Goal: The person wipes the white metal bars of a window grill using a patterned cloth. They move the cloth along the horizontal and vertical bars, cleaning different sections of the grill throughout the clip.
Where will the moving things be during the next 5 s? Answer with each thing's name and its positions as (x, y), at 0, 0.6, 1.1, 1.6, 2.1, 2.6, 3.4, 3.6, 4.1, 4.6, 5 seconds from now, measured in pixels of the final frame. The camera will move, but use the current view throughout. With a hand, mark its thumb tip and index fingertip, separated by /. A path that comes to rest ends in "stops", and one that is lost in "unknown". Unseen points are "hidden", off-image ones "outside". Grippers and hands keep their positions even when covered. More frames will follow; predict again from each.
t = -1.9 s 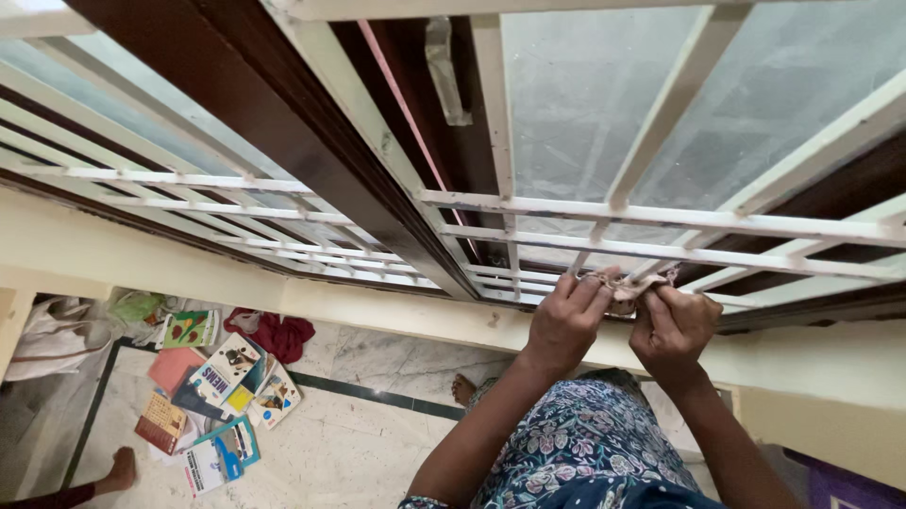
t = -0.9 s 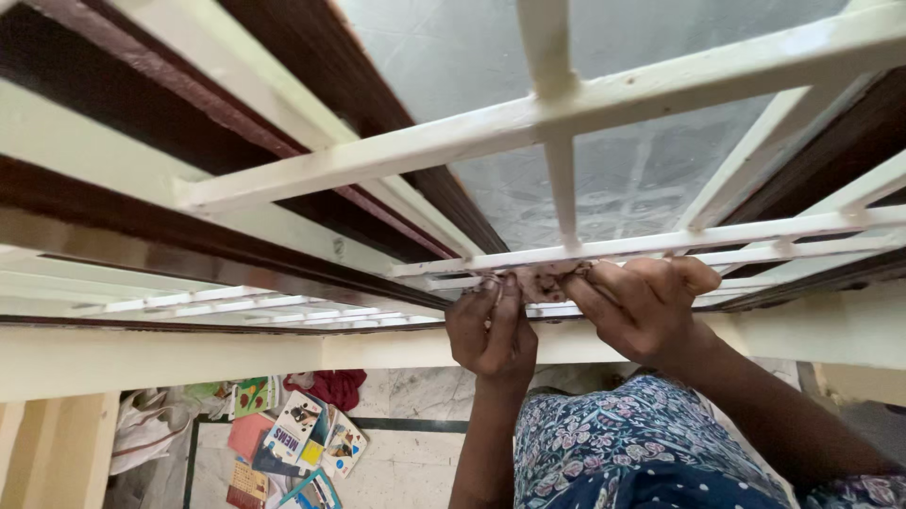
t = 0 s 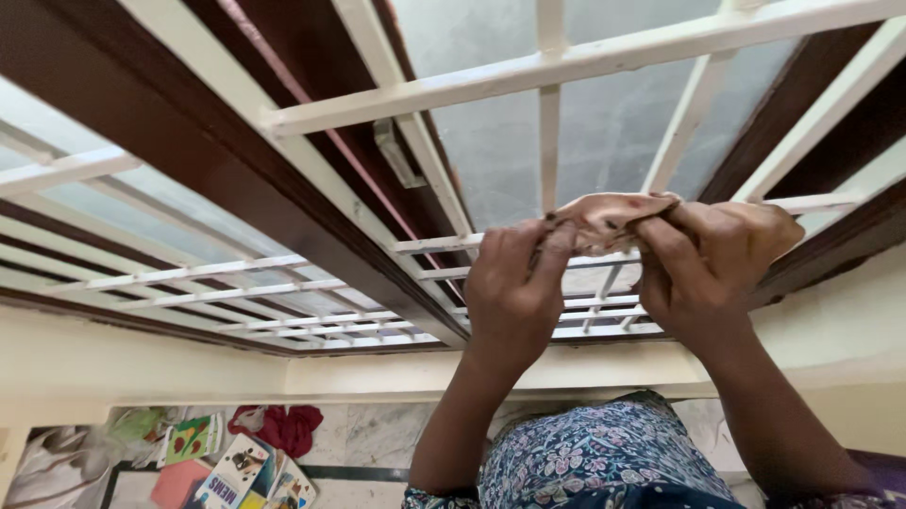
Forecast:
pink patterned cloth: (609, 221) (430, 234) (623, 206) (717, 237) (508, 277) (475, 271) (703, 274) (681, 285) (548, 276) (528, 303) (507, 306)
left hand: (561, 246)/(565, 226) (411, 262)/(407, 244) (606, 224)/(601, 216) (680, 266)/(687, 234) (470, 287)/(476, 269) (454, 289)/(447, 285) (663, 281)/(672, 271) (647, 299)/(654, 287) (510, 280)/(513, 286) (500, 320)/(505, 311) (499, 319)/(499, 303)
right hand: (649, 233)/(648, 226) (446, 249)/(439, 230) (660, 224)/(655, 212) (771, 254)/(757, 245) (553, 279)/(540, 270) (506, 289)/(495, 267) (731, 280)/(724, 285) (713, 302)/(700, 293) (588, 280)/(573, 273) (556, 307)/(548, 298) (536, 328)/(523, 306)

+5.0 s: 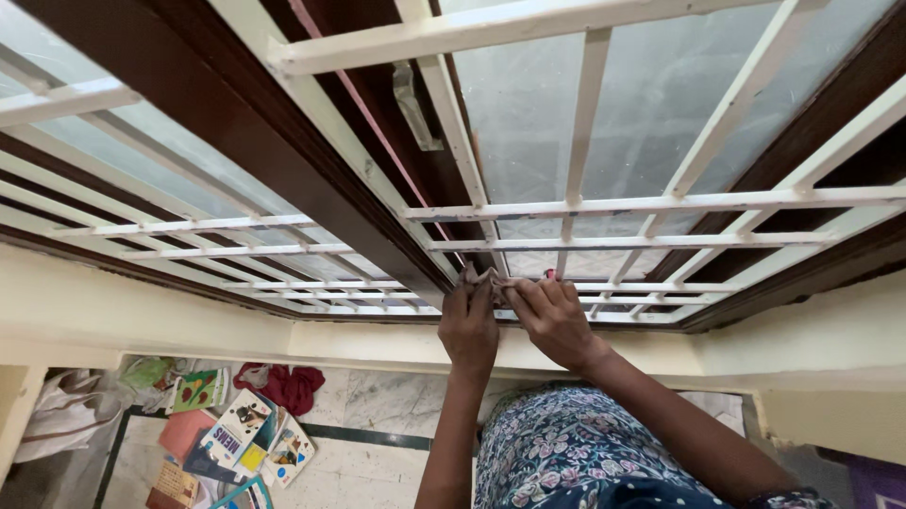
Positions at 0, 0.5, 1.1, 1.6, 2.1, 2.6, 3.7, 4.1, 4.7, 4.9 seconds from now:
pink patterned cloth: (495, 283) (635, 293) (632, 308) (509, 316) (552, 318) (656, 320) (484, 295) (548, 291) (660, 304) (595, 301)
left hand: (486, 295)/(488, 279) (610, 303)/(617, 290) (609, 317)/(615, 303) (495, 325)/(498, 313) (538, 320)/(538, 312) (634, 331)/(644, 317) (466, 309)/(471, 289) (526, 305)/(534, 290) (636, 318)/(643, 302) (562, 313)/(572, 299)
right hand: (521, 307)/(510, 284) (666, 309)/(652, 291) (654, 316)/(645, 305) (529, 320)/(522, 309) (576, 326)/(567, 311) (684, 338)/(674, 320) (505, 302)/(492, 289) (579, 306)/(568, 295) (697, 329)/(684, 308) (631, 311)/(619, 304)

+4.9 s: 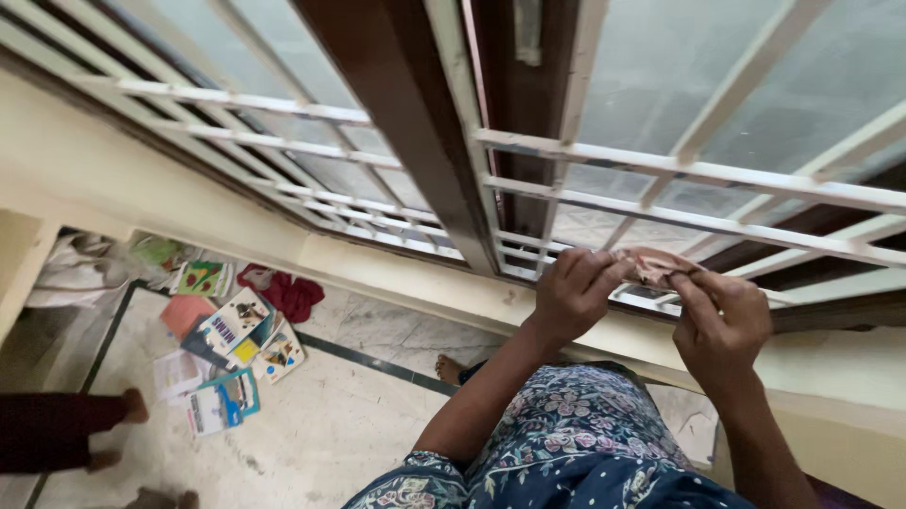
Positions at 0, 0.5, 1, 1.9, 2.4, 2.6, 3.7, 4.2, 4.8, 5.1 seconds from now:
pink patterned cloth: (651, 267) (580, 235) (615, 263) (727, 285) (642, 183) (624, 184) (752, 183) (590, 128) (782, 55) (699, 136)
left hand: (610, 273)/(628, 259) (542, 241)/(547, 234) (576, 266)/(593, 255) (685, 280)/(702, 274) (591, 184)/(601, 176) (574, 192)/(581, 182) (702, 182)/(720, 158) (522, 144)/(553, 122) (697, 62)/(698, 51) (606, 148)/(645, 120)
right hand: (687, 287)/(676, 276) (613, 252)/(607, 244) (642, 286)/(637, 274) (761, 306)/(756, 299) (691, 197)/(691, 183) (648, 209)/(653, 196) (781, 204)/(790, 205) (601, 169)/(615, 146) (809, 77)/(845, 92) (729, 171)/(738, 170)

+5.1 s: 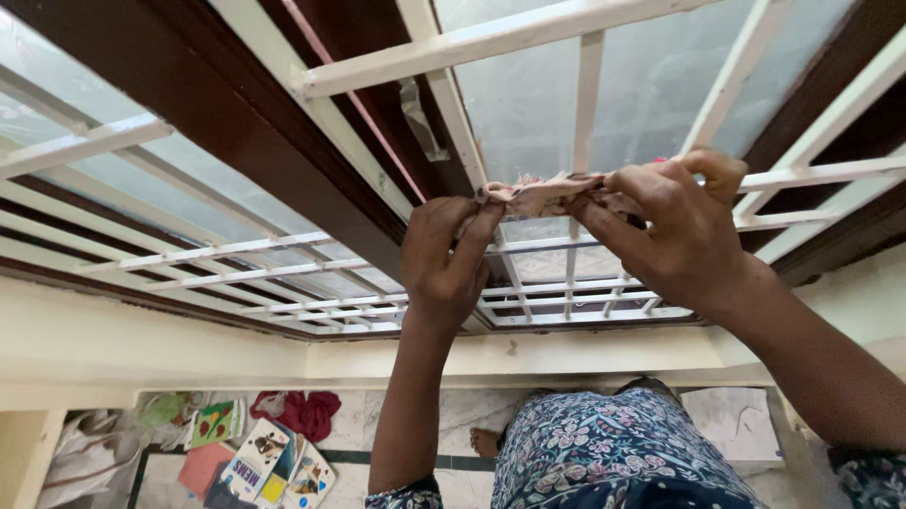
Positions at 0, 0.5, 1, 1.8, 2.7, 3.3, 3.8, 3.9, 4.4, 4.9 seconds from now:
pink patterned cloth: (545, 195) (676, 88) (682, 142) (791, 96) (343, 21) outside outside outside (794, 269) (683, 331)
left hand: (482, 222)/(497, 197) (607, 99)/(614, 87) (615, 158)/(626, 141) (713, 126)/(739, 100) (317, 72)/(313, 17) outside unknown
right hand: (580, 214)/(587, 212) (759, 98)/(773, 87) (748, 166)/(735, 148) (835, 121)/(846, 97) (375, 31)/(391, 13) outside outside outside (740, 318)/(752, 279) (689, 367)/(692, 334)

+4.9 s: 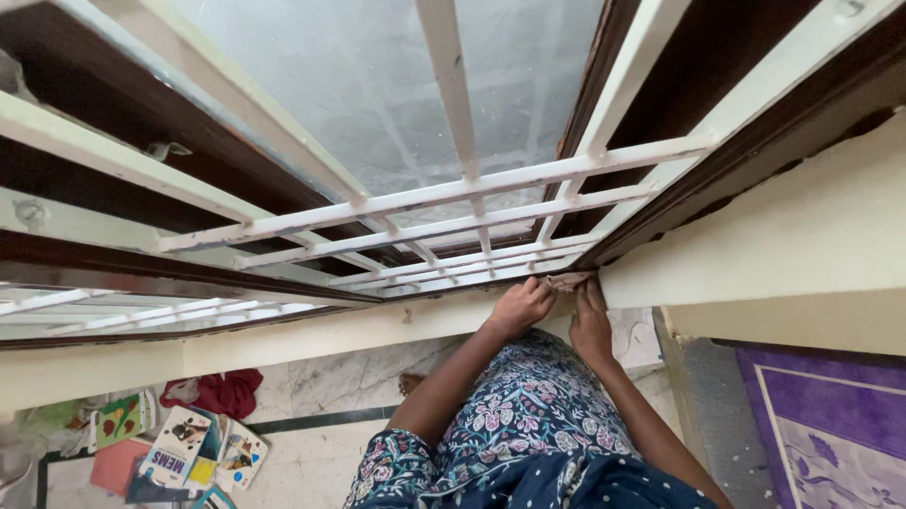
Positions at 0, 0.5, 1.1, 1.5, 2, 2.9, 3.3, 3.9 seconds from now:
pink patterned cloth: (569, 281) (533, 303) (452, 309) (363, 325) (274, 347) (454, 320) (517, 310) (552, 309)
left hand: (540, 304)/(548, 293) (511, 309)/(507, 302) (419, 316)/(414, 310) (327, 329)/(324, 328) (242, 355)/(236, 347) (421, 316)/(415, 309) (480, 310)/(488, 303) (529, 316)/(523, 309)
right hand: (576, 314)/(578, 283) (551, 311)/(580, 282) (476, 304)/(482, 295) (392, 327)/(402, 311) (292, 331)/(282, 351) (483, 303)/(477, 296) (554, 304)/(567, 292) (578, 299)/(598, 290)

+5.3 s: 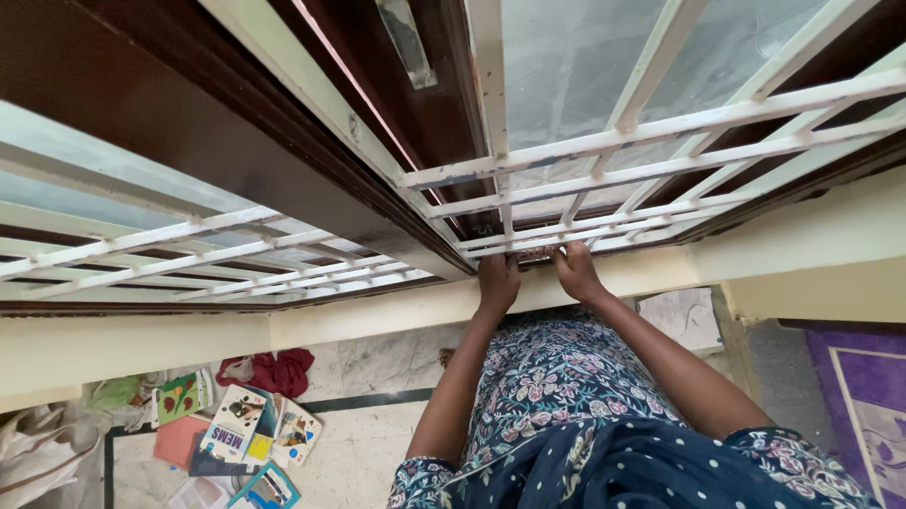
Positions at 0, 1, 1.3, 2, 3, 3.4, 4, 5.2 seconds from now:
pink patterned cloth: (534, 256) (528, 256) (533, 255) (565, 249) (566, 250) (569, 250) (568, 247) (616, 231)
left hand: (515, 255)/(513, 255) (515, 257)/(509, 252) (517, 253)/(512, 247) (543, 259)/(526, 243) (548, 255)/(547, 244) (546, 249)/(546, 235) (548, 250)/(545, 237) (595, 235)/(593, 220)
right hand: (553, 249)/(554, 244) (546, 259)/(543, 251) (553, 247)/(544, 246) (600, 247)/(604, 236) (582, 248)/(583, 242) (587, 245)/(587, 239) (584, 245)/(586, 236) (636, 228)/(637, 217)

